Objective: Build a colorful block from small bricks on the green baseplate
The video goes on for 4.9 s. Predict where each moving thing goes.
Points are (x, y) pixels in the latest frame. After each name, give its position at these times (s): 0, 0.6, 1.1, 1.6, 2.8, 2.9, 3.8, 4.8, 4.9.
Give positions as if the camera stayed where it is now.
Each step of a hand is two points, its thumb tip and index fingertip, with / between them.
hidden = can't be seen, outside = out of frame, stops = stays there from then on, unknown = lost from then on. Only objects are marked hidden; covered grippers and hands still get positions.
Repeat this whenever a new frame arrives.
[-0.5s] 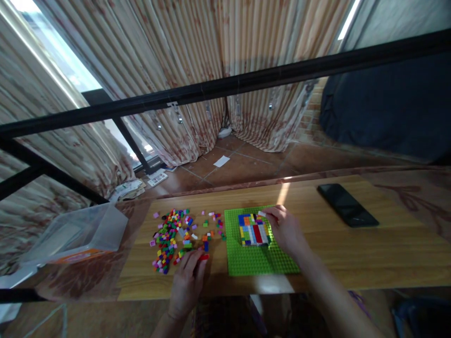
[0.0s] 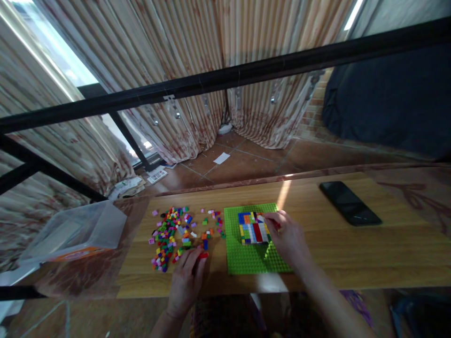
long red brick: (204, 255) (204, 255) (204, 257) (205, 257) (211, 255) (212, 257) (214, 258) stops
small white brick: (260, 218) (255, 226) (256, 220) (255, 220) hidden hidden hidden hidden hidden
small purple brick: hidden hidden hidden hidden (227, 264) (229, 266) (270, 216) (256, 215) (256, 215)
left hand: (202, 259)/(204, 249) (203, 259)/(204, 250) (204, 260)/(205, 252) (204, 260)/(206, 252) (222, 267)/(226, 270) (223, 264)/(226, 269) (219, 262)/(219, 267) (222, 262)/(222, 261) (222, 262)/(222, 261)
right hand: (266, 218)/(262, 219) (255, 224)/(255, 223) (260, 222)/(257, 221) (257, 222)/(257, 222) (228, 274)/(224, 264) (229, 275)/(224, 265) (270, 220)/(267, 216) (258, 219)/(256, 214) (259, 218)/(256, 215)

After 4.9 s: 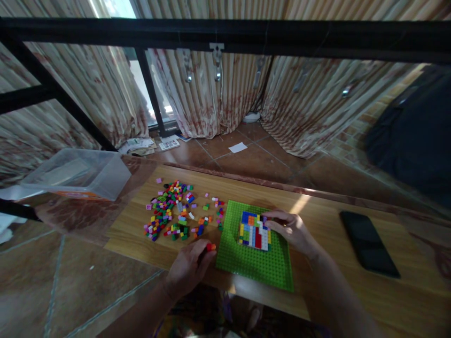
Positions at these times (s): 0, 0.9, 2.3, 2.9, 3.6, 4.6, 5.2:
long red brick: (209, 247) (210, 247) (226, 258) (208, 241) stops
small orange-yellow brick: (214, 247) (213, 247) hidden (273, 242) (266, 217) stops
left hand: (213, 252)/(213, 251) (213, 253)/(213, 253) (227, 268)/(228, 277) (210, 249)/(209, 256) (206, 248)/(208, 247) (206, 249)/(209, 246) (206, 248)/(209, 243)
right hand: (265, 223)/(263, 218) (263, 221)/(261, 218) (229, 265)/(228, 265) (276, 242)/(271, 241) (267, 218)/(264, 218) (268, 218)/(263, 220) (274, 218)/(267, 215)

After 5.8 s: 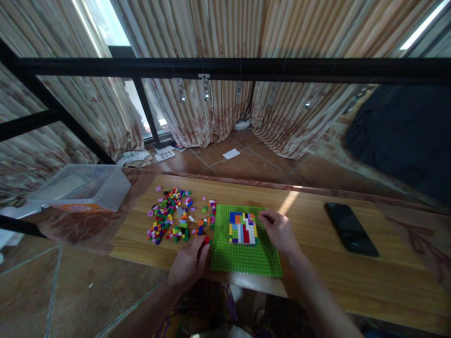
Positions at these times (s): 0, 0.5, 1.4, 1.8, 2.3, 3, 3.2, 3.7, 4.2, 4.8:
long red brick: (206, 240) (207, 240) (208, 241) (209, 240) (210, 238) (234, 224) (213, 236) (184, 235) (192, 234) (202, 232)
left hand: (207, 247)/(209, 241) (207, 247)/(209, 243) (208, 248)/(210, 243) (208, 248)/(210, 245) (211, 245)/(211, 248) (234, 232)/(236, 237) (212, 246)/(214, 250) (184, 243)/(186, 238) (184, 243)/(185, 237) (187, 240)/(190, 230)
right hand: (260, 216)/(258, 217) (258, 216)/(250, 213) (257, 214)/(250, 201) (255, 215)/(245, 205) (270, 242)/(270, 231) (275, 254)/(275, 244) (246, 257)/(244, 247) (203, 237)/(198, 232) (200, 234)/(200, 230) (206, 239)/(206, 232)

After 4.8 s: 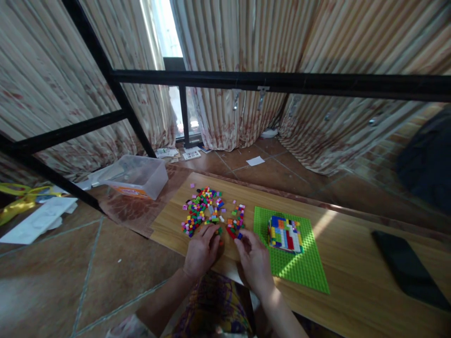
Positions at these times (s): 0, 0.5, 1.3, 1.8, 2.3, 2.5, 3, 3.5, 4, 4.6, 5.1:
small dark blue brick: (240, 236) (301, 244) (298, 225) (297, 223) (296, 222) hidden hidden hidden hidden hidden hidden
right hand: (238, 240)/(236, 233) (304, 248)/(301, 240) (305, 230)/(297, 215) (301, 226)/(308, 213) (300, 225)/(306, 217) (298, 221)/(302, 217) (293, 220)/(296, 221) (298, 220)/(298, 219) (300, 223)/(298, 224) (296, 223)/(298, 226) (295, 222)/(295, 225)

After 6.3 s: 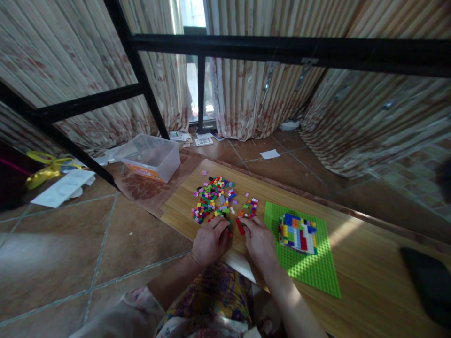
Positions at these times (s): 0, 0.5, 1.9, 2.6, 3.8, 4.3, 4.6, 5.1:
small green brick: hidden (243, 226) (247, 229) (262, 233) (315, 222) (313, 222) stops
right hand: (247, 225)/(238, 220) (244, 230)/(241, 222) (250, 232)/(246, 231) (261, 235)/(262, 233) (320, 225)/(310, 224) stops

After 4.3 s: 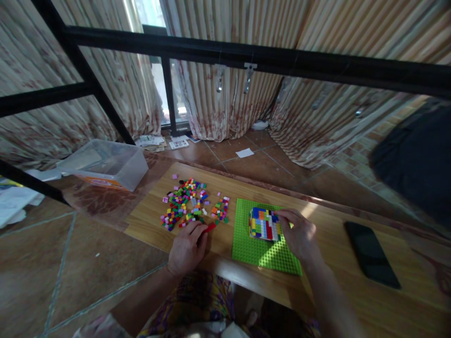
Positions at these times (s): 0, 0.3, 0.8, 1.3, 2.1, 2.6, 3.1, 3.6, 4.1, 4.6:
right hand: (281, 215)/(274, 215) (281, 215)/(273, 214) (280, 216)/(274, 213) (279, 217)/(274, 212) (278, 213)/(282, 208) (277, 213)/(281, 209) (272, 211)/(274, 208) (270, 212)/(271, 210) (281, 213)/(279, 209) (281, 245)/(278, 234)

